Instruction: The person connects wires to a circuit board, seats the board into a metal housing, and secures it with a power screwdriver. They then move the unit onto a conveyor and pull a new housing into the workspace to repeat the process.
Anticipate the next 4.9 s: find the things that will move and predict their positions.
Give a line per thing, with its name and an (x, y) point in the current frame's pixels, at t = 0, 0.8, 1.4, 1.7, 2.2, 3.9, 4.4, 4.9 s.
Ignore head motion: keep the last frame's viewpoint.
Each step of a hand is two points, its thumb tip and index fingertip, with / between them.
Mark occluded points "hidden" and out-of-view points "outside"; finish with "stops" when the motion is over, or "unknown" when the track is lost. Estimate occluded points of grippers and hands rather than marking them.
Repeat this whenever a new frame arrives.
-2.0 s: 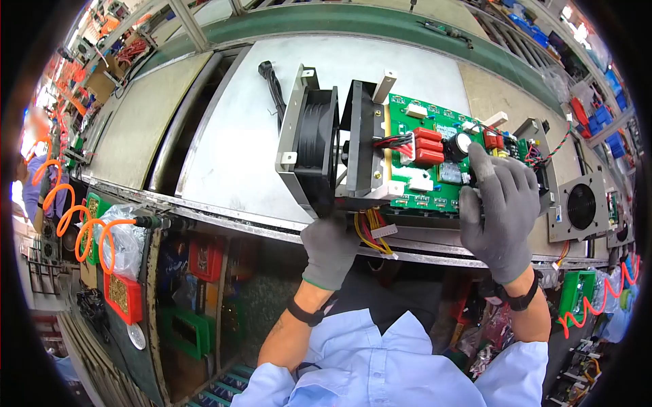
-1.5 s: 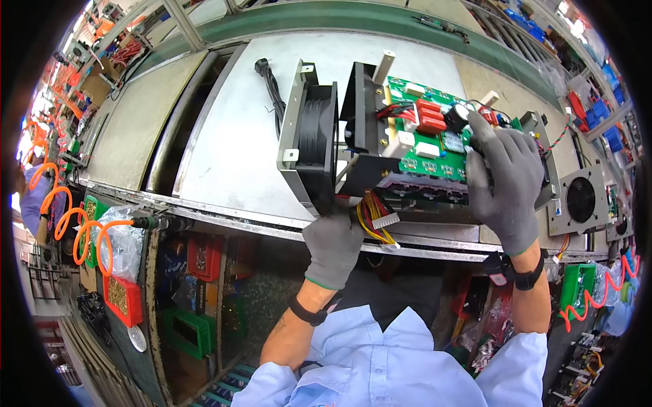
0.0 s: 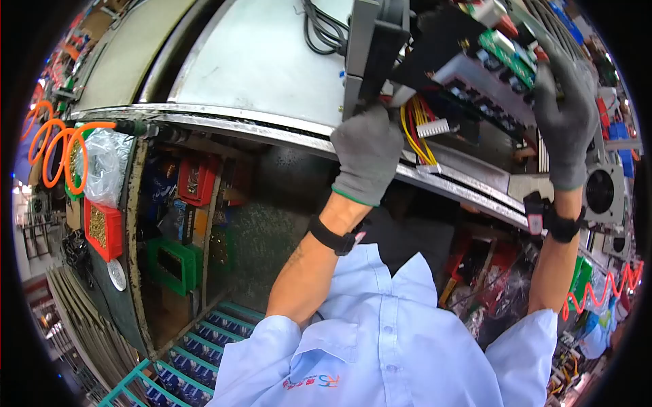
green circuit board assembly: (491, 63) (462, 75) (450, 66) (440, 58) (500, 68) (456, 49) stops
pneumatic screwdriver with orange coiled hose: (153, 131) (153, 131) (153, 131) (153, 131) hidden (158, 127) (162, 125) (204, 254)
left hand: (389, 114)/(380, 123) (384, 123)/(375, 128) (404, 106)/(363, 25) (418, 116)/(370, 33) (357, 146)/(350, 130) (185, 134)/(181, 128) (158, 121)/(161, 120) (213, 216)/(230, 216)
right hand: (544, 68)/(538, 38) (538, 86)/(534, 54) (533, 86)/(534, 50) (525, 88)/(534, 60) (562, 152)/(584, 119) (580, 295)/(585, 293) (594, 259)/(603, 249) (478, 181)/(484, 173)

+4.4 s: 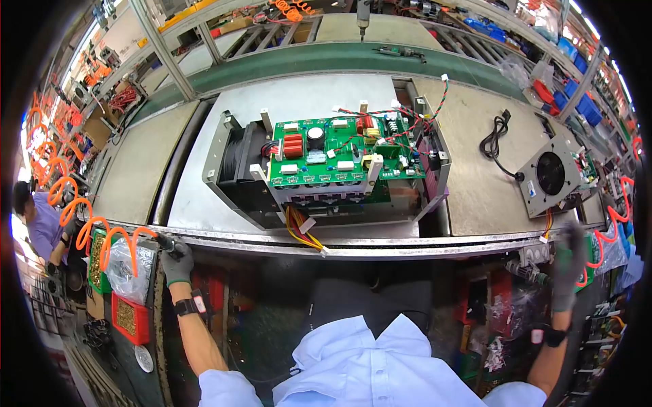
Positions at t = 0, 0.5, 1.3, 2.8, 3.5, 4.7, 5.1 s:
pneumatic screwdriver with orange coiled hose: (171, 245) (219, 312) (315, 317) (351, 278) (339, 268) (357, 266) (363, 268)
left hand: (167, 241)/(169, 241) (212, 304)/(224, 305) (331, 308)/(336, 288) (371, 273)/(369, 270) (379, 261)/(372, 251) (386, 256)/(379, 250) (389, 257)/(381, 252)
right hand: (562, 237)/(569, 221) (403, 239)/(402, 232) (428, 256)/(424, 242) (409, 199)/(453, 173) (412, 192)/(430, 188) stops

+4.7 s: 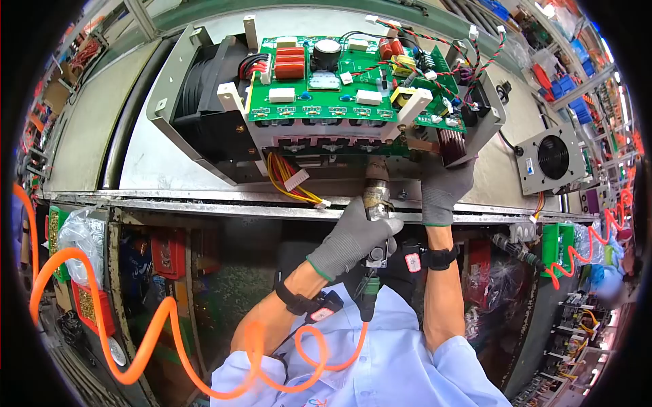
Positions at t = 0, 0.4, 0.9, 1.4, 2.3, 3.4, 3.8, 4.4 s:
pneumatic screwdriver with orange coiled hose: (375, 236) (379, 238) (386, 238) (389, 253) (360, 274) (368, 263) (382, 251) (421, 226)
left hand: (400, 221)/(387, 213) (404, 223)/(390, 216) (410, 228)/(397, 217) (415, 232)/(408, 220) (386, 272)/(382, 260) (393, 255)/(385, 244) (407, 246)/(396, 239) (430, 185)/(429, 190)
right hand: (427, 148)/(454, 142) (429, 150)/(452, 144) (430, 146)/(451, 139) (442, 175)/(451, 169) (433, 177)/(428, 171) (441, 174)/(434, 177) (441, 170)/(431, 176) (433, 183)/(454, 173)

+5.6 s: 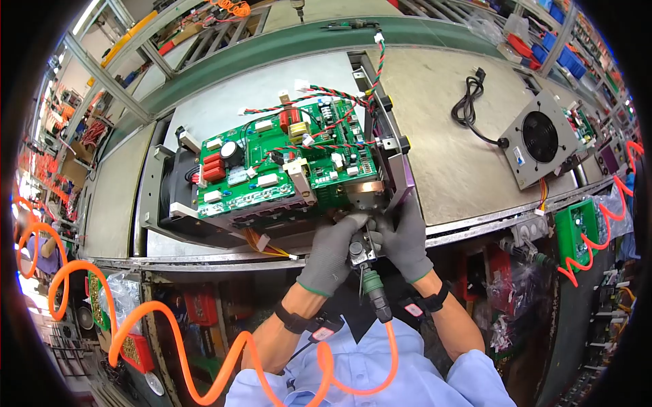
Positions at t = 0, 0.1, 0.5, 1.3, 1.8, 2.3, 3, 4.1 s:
metal housing with fan and purple panel: (290, 222) (289, 222) (291, 218) (285, 220) (282, 224) (282, 224) (288, 222) (270, 219)
pneumatic screwdriver with orange coiled hose: (365, 259) (362, 259) (357, 262) (359, 260) (305, 311) (211, 338) (137, 276) (129, 275)
white pallet board: (250, 97) (250, 97) (250, 97) (250, 97) (250, 97) (250, 97) (250, 97) (240, 110)
left hand: (360, 213)/(369, 216) (360, 216)/(368, 217) (360, 215)/(368, 219) (363, 212)/(369, 213) (337, 278)/(340, 281) (210, 323)/(217, 321) (139, 277)/(154, 270) (163, 228)/(150, 231)
right hand: (378, 214)/(392, 197) (378, 214)/(391, 197) (376, 212)/(394, 196) (378, 213)/(393, 190) (383, 212)/(397, 189) (388, 232)/(397, 213) (340, 229)/(339, 220) (314, 242)/(309, 226)

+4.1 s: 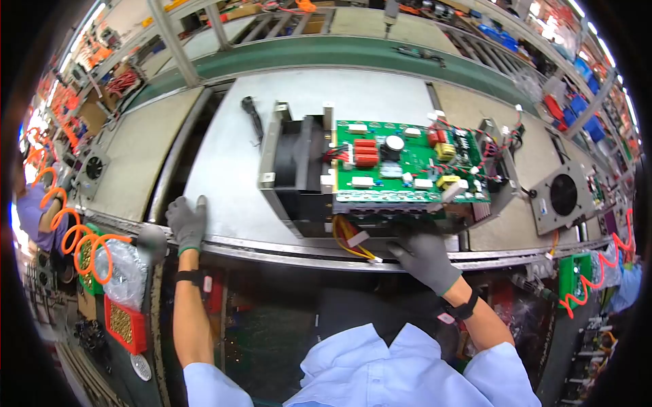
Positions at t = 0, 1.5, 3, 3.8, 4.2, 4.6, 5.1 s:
green circuit board assembly: (402, 165) (344, 134) (492, 136) stops
metal housing with fan and purple panel: (392, 219) (341, 193) (476, 182) stops
white pallet board: (316, 102) (329, 218) (386, 165) stops
left hand: (201, 200)/(182, 200) (201, 200)/(183, 199) (291, 217)/(274, 208) (188, 176)/(176, 182) unknown
right hand: (394, 248)/(392, 232) (386, 215)/(390, 215) (459, 241)/(465, 233) (471, 249)/(474, 243) unknown

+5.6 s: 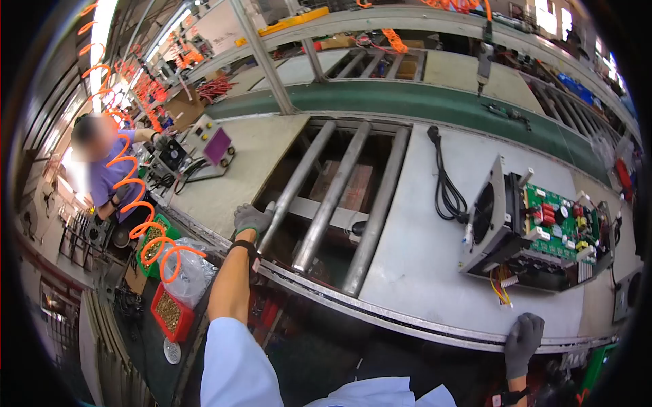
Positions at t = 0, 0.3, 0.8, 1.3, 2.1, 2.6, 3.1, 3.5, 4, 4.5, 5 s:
beige pallet board: (234, 171) (267, 182) (326, 208) (321, 182) stops
metal housing with fan and purple panel: (194, 158) (211, 168) (249, 205) (263, 173) (336, 225) stops
bundled black power cord: (192, 171) (192, 171) (192, 171) (192, 171) (192, 171) (192, 171) (192, 171) (311, 250) (247, 285) (186, 109) (232, 223)
left hand: (272, 205)/(244, 208) (305, 218)/(274, 220) (397, 261)/(364, 248) (313, 195)/(304, 187) (344, 255)/(334, 228) (314, 249)/(310, 233) (269, 261)/(263, 248) (273, 275)/(277, 274) (246, 264)/(241, 258) (207, 144)/(195, 147) (261, 243)/(274, 252)
right hand: (519, 327)/(522, 321) (520, 326)/(523, 321) (516, 328)/(521, 322) (515, 328)/(521, 322) (338, 406)/(322, 401) outside (406, 318)/(400, 299) (343, 262)/(339, 240) (337, 332)/(343, 308) (401, 263)/(428, 232) (402, 260)/(425, 233)

